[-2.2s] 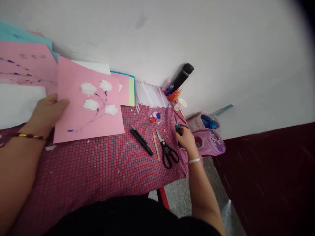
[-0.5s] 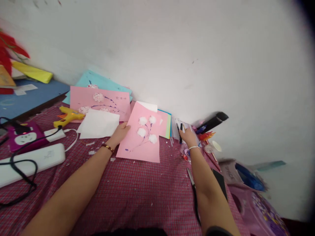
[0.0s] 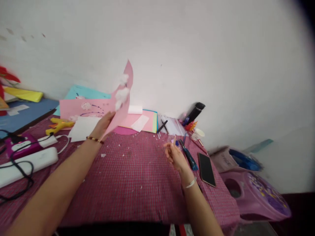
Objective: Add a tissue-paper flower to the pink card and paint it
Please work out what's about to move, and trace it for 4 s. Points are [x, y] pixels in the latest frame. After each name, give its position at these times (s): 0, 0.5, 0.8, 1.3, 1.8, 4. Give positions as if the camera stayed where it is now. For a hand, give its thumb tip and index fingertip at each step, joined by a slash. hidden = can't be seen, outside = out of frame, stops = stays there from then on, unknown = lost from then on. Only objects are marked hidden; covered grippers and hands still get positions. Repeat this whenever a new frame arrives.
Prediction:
pink card with white tissue flowers: [130, 142] [132, 154] [135, 162] [132, 164] [132, 163] [128, 154]
flat wooden stick: [171, 146] [175, 144] [173, 148] [169, 144] [164, 140] [164, 144]
right hand: [171, 143]/[163, 147] [173, 146]/[175, 138] [176, 149]/[176, 142] [175, 144]/[173, 145] [166, 147]/[161, 145] [196, 130]/[198, 124]

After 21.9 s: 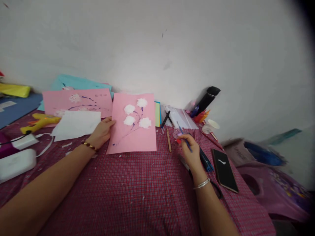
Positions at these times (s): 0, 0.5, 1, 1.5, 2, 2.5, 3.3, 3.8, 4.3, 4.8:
pink card with white tissue flowers: [133, 123] [133, 127] [134, 132] [138, 127] stops
thin blue paintbrush: [184, 136] [168, 135] [175, 141] [202, 136] [200, 137] stops
left hand: [118, 121]/[117, 118] [120, 123]/[121, 119] [126, 130]/[128, 128] [127, 130]/[129, 127] [125, 128]/[128, 125] [125, 127]/[127, 125] stops
right hand: [182, 140]/[178, 138] [171, 149]/[163, 139] [175, 145]/[169, 136] [206, 135]/[200, 133] [203, 135]/[197, 135] [201, 135]/[195, 135] stops

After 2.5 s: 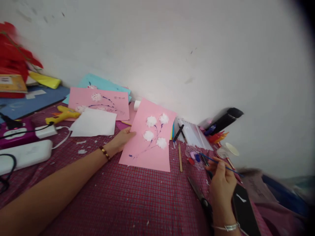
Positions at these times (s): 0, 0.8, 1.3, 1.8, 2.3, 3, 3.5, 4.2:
right hand: [221, 162]/[213, 159] [220, 162]/[213, 159] [220, 162]/[212, 159] [220, 162]/[212, 159] [219, 162]/[212, 159] [218, 161]/[212, 159] [218, 161]/[212, 159] [214, 164]/[209, 161]

